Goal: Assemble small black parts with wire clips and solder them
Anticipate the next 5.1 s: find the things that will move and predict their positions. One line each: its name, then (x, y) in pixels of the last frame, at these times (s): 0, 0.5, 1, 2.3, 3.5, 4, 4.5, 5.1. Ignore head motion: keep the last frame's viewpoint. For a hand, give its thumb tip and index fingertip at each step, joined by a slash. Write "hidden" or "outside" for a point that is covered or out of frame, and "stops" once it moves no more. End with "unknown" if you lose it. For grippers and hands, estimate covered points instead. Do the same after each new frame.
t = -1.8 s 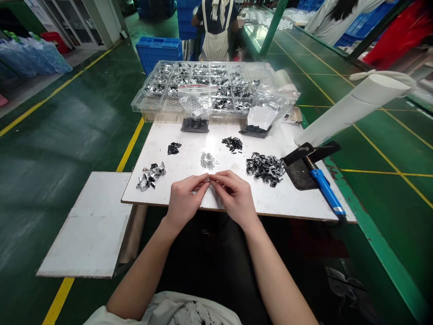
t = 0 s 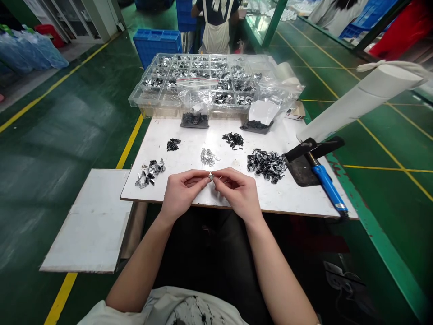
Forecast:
left hand: (211, 180)/(211, 174) (211, 182)/(212, 178) (212, 183)/(210, 182) (211, 183)/(212, 184) (216, 187)/(218, 180) (214, 185)/(213, 174) (213, 183)/(211, 175) (212, 182)/(213, 178)
right hand: (213, 179)/(211, 175) (213, 181)/(210, 180) (215, 182)/(212, 184) (215, 182)/(211, 181) (240, 151)/(235, 149) (238, 154)/(232, 156) (212, 177)/(212, 176) (212, 179)/(212, 178)

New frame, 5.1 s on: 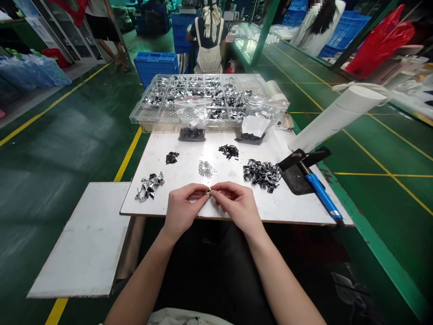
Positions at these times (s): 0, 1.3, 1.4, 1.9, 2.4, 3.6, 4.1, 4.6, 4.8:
right hand: (210, 191)/(210, 190) (209, 196)/(212, 193) (209, 196)/(212, 193) (209, 195)/(213, 193) (210, 194)/(213, 191) (215, 199)/(209, 191) (216, 198)/(205, 191) (214, 194)/(206, 195) (215, 193)/(208, 195)

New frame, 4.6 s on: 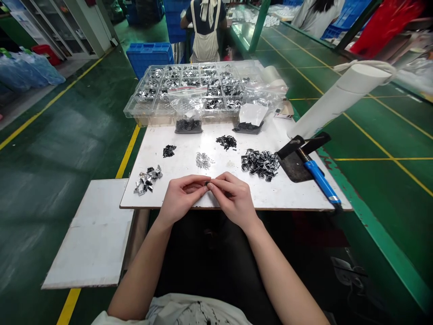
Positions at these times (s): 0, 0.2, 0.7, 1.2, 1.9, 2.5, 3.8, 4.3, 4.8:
blue-handled soldering iron: (311, 167) (311, 167) (312, 168) (365, 193) (258, 198) (249, 194) (245, 196) (248, 195) (252, 194)
right hand: (211, 185)/(203, 186) (212, 183)/(205, 186) (308, 175)/(319, 167) (339, 216)/(345, 204) (265, 204)/(263, 184) (254, 199)/(256, 183) (252, 202)/(251, 183) (251, 202)/(255, 183) (256, 201)/(260, 182)

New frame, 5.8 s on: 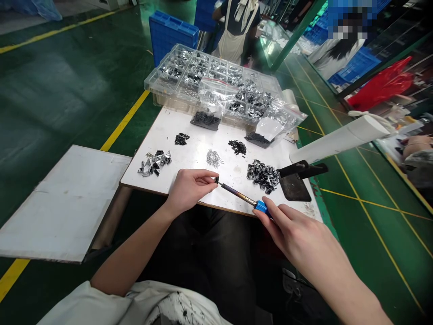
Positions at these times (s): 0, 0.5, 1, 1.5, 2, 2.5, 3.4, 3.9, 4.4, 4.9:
blue-handled soldering iron: (261, 208) (327, 214) (303, 191) (310, 192) stops
tiny black plastic piece: hidden hidden hidden hidden hidden hidden (197, 135) (233, 181) (223, 181) hidden
right hand: (259, 216)/(263, 200) (316, 219)/(320, 214) (306, 197)/(307, 192) (208, 148)/(203, 146) (191, 138)/(187, 141) (189, 142)/(186, 143) (200, 134)/(198, 137) (233, 184)/(234, 180) (224, 183)/(221, 183) (222, 183)/(223, 184)

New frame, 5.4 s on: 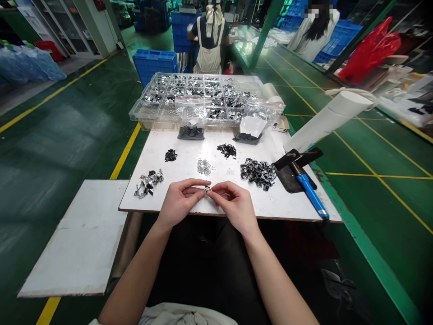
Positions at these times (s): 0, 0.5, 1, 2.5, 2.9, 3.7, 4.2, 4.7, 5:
blue-handled soldering iron: (303, 181) (303, 181) (303, 181) (303, 181) (313, 190) (333, 209) (261, 206) (256, 204) (255, 204)
left hand: (209, 192)/(211, 184) (209, 191)/(204, 190) (210, 190)/(206, 188) (212, 196)/(215, 188) (211, 195)/(209, 183) stops
right hand: (207, 193)/(211, 192) (210, 194)/(205, 187) (212, 194)/(205, 186) (212, 193)/(215, 178) (278, 178)/(279, 171) (323, 213)/(325, 207) (256, 214)/(258, 196) (252, 210)/(255, 193) (249, 210)/(254, 194)

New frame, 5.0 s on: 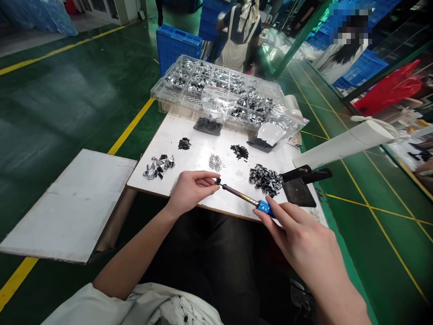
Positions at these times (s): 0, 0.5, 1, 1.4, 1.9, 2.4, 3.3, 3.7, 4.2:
small black and silver clip assembly: (219, 181) (218, 182) (218, 182) (218, 182) (218, 182) (218, 181) (217, 181) (218, 181) (224, 188)
blue-handled soldering iron: (264, 208) (265, 208) (264, 208) (262, 208) (261, 207) (266, 211) (261, 214) (285, 225) (331, 199)
left hand: (222, 187)/(220, 176) (221, 187)/(221, 176) (221, 188)/(221, 176) (221, 189)/(221, 177) (221, 189)/(221, 177) (222, 188)/(221, 177) (221, 188)/(219, 179) (222, 188)/(216, 177) (231, 197)/(222, 184)
right hand: (260, 212)/(266, 198) (262, 214)/(267, 199) (260, 213)/(267, 199) (259, 213)/(265, 200) (259, 213)/(263, 202) (263, 215)/(268, 202) (256, 219)/(265, 219) (271, 225)/(271, 218) (318, 207)/(314, 197)

